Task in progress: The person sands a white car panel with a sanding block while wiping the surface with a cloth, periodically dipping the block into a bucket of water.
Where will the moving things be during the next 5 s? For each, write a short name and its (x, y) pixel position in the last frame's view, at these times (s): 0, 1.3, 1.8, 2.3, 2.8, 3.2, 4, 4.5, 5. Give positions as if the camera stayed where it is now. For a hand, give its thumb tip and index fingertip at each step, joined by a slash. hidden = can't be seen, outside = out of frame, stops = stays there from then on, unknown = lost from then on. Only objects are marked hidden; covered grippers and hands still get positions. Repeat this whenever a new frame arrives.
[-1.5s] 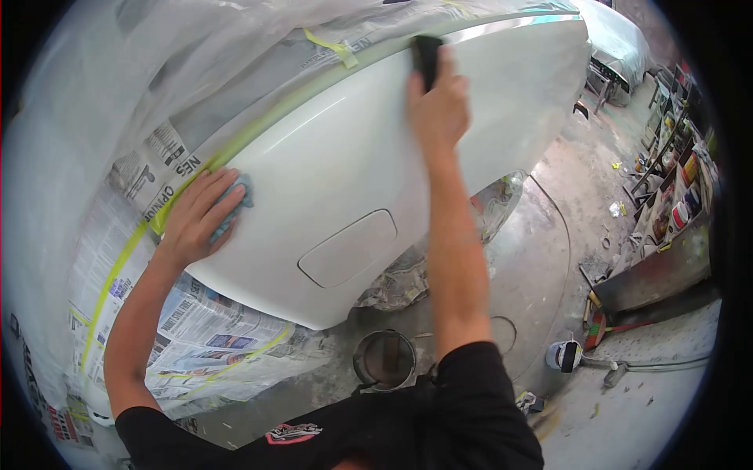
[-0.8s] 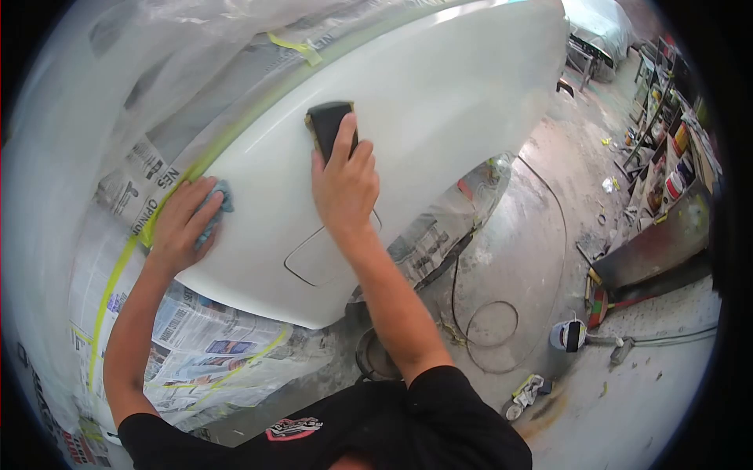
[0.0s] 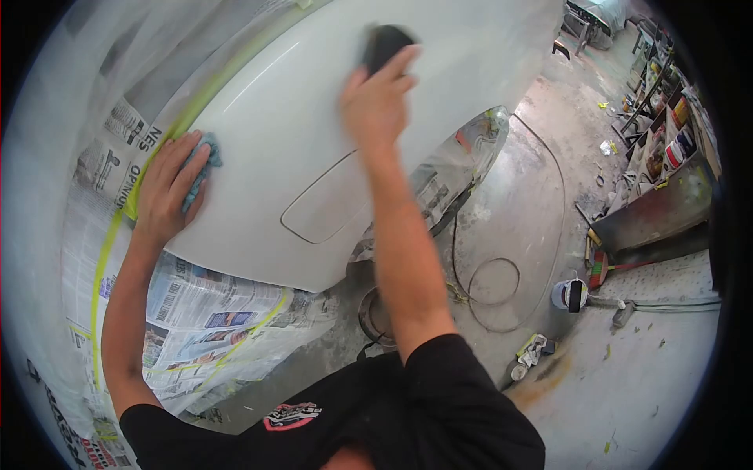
black sanding block: (385, 52) (386, 85) (352, 74) (385, 45) (444, 29) (435, 34) (472, 36) (449, 54) (445, 78)
right hand: (358, 71)/(423, 53) (357, 103)/(417, 89) (324, 96)/(392, 73) (366, 60)/(428, 46) (421, 42)/(472, 37) (413, 53)/(464, 40) (461, 35)/(496, 34) (436, 58)/(467, 39) (427, 79)/(461, 65)

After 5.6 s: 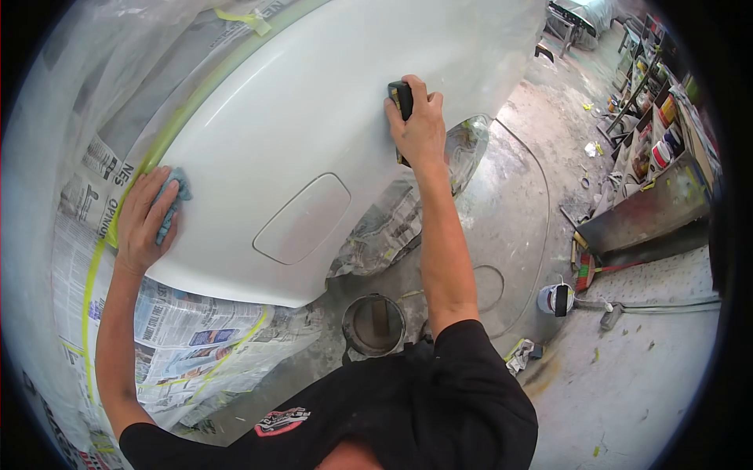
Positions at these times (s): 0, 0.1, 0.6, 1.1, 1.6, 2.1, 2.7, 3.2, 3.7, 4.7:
black sanding block: (401, 106) (398, 102) (410, 79) (460, 61) (460, 61) (412, 71) (340, 120) (376, 85) (413, 67) (454, 57)
right hand: (390, 104)/(409, 76) (383, 107)/(406, 77) (401, 82)/(428, 57) (451, 58)/(475, 50) (450, 57)/(475, 51) (403, 75)/(432, 53) (334, 132)/(353, 95) (365, 88)/(394, 59) (400, 68)/(431, 45) (438, 50)/(465, 42)

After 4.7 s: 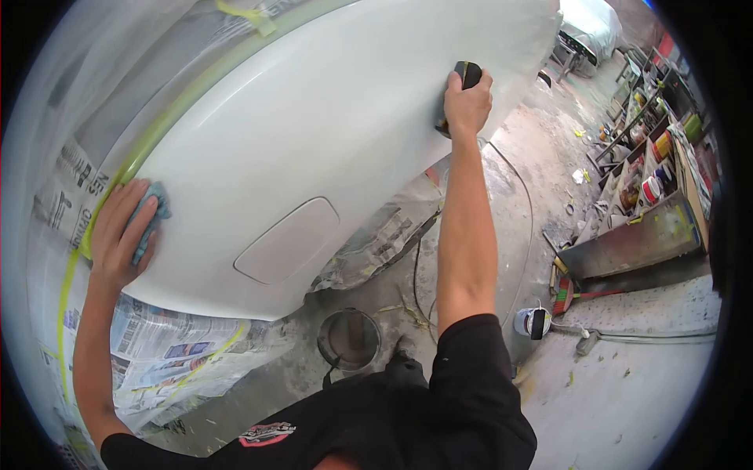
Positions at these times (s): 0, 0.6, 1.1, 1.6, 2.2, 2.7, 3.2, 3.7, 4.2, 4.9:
black sanding block: (465, 82) (386, 101) (320, 184) (331, 169) (454, 74) (454, 67) (457, 71) (447, 83) (436, 108) (367, 133)
right hand: (450, 73)/(478, 68) (369, 103)/(408, 78) (314, 183)/(338, 156) (322, 166)/(354, 135) (444, 69)/(472, 66) (444, 63)/(470, 62) (447, 68)/(475, 67) (437, 79)/(467, 73) (423, 106)/(458, 90) (355, 129)/(388, 105)

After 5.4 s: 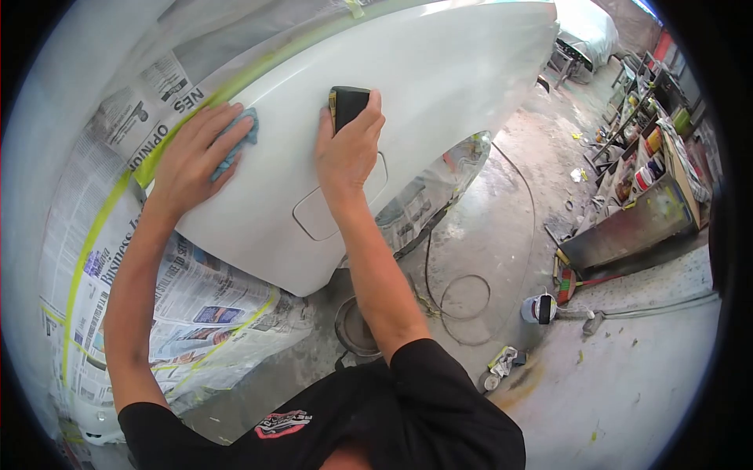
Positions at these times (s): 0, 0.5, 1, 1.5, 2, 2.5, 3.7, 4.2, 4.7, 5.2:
black sanding block: (347, 110) (423, 57) (457, 48) (465, 52) (458, 60) (450, 80) (369, 155) (459, 74) (491, 72) (472, 271)
blue cloth: (238, 139) (239, 141) (240, 139) (241, 140) (242, 140) hidden hidden (240, 140) (256, 132) (455, 55)
right hand: (324, 113)/(379, 88) (407, 61)/(453, 55) (448, 50)/(486, 53) (453, 53)/(488, 60) (447, 63)/(484, 66) (438, 90)/(470, 75) (364, 169)/(378, 141) (449, 76)/(476, 65) (486, 70)/(504, 68) (466, 271)/(478, 263)

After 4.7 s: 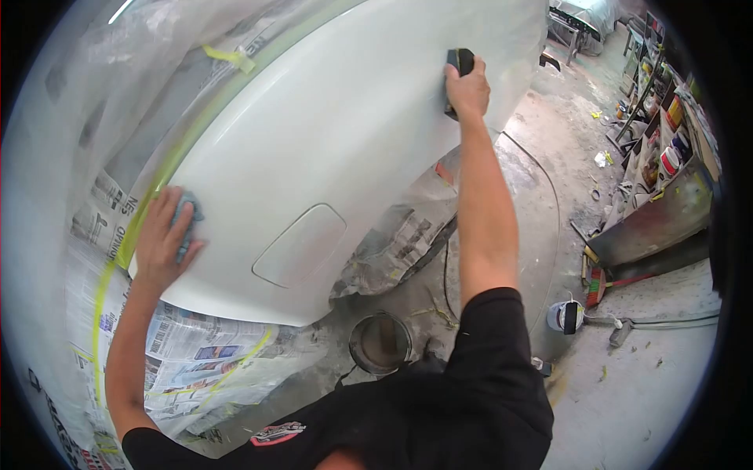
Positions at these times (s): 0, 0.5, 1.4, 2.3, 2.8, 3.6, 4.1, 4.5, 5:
black sanding block: (459, 68) (476, 294) (495, 376) (291, 112) (309, 88) (267, 104) (375, 53) (272, 146) (268, 95)
blue cloth: (186, 220) (393, 64) (244, 242) (198, 278) stops
left hand: (193, 234)/(191, 201) (394, 58)/(405, 53) (232, 267)/(249, 247) (201, 279)/(193, 268) (203, 283)/(195, 274) (204, 288)/(195, 278) (200, 288)/(191, 276) stops
right hand: (451, 68)/(475, 59) (468, 294)/(483, 284) (487, 377)/(497, 375) (282, 127)/(315, 78) (294, 101)/(331, 54) (266, 124)/(276, 67) (353, 58)/(403, 41) (269, 159)/(301, 112) (266, 113)/(283, 61)

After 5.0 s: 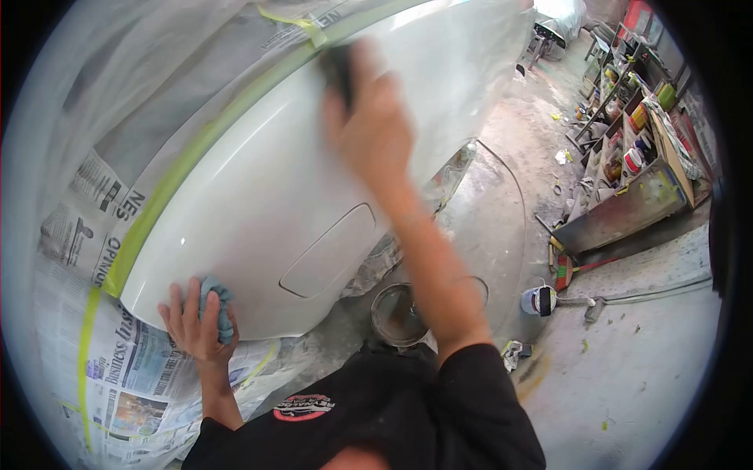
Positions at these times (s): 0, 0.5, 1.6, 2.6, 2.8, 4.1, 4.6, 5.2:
black sanding block: (340, 78) (430, 79) (460, 90) (470, 81) (461, 89) (467, 87) (466, 97) (363, 195)
blue cloth: (218, 307) (217, 306) (220, 300) (262, 214) stops
left hand: (218, 306)/(212, 293) (217, 307)/(209, 294) (218, 302)/(218, 281) (247, 223)/(279, 185) (248, 221)/(279, 185) (245, 224)/(277, 184) (246, 224)/(281, 183) (252, 218)/(285, 184)
right hand: (332, 98)/(367, 45) (416, 78)/(455, 81) (446, 90)/(481, 81) (461, 84)/(488, 71) (450, 94)/(478, 78) (457, 89)/(484, 79) (451, 101)/(480, 87) (360, 203)/(370, 174)

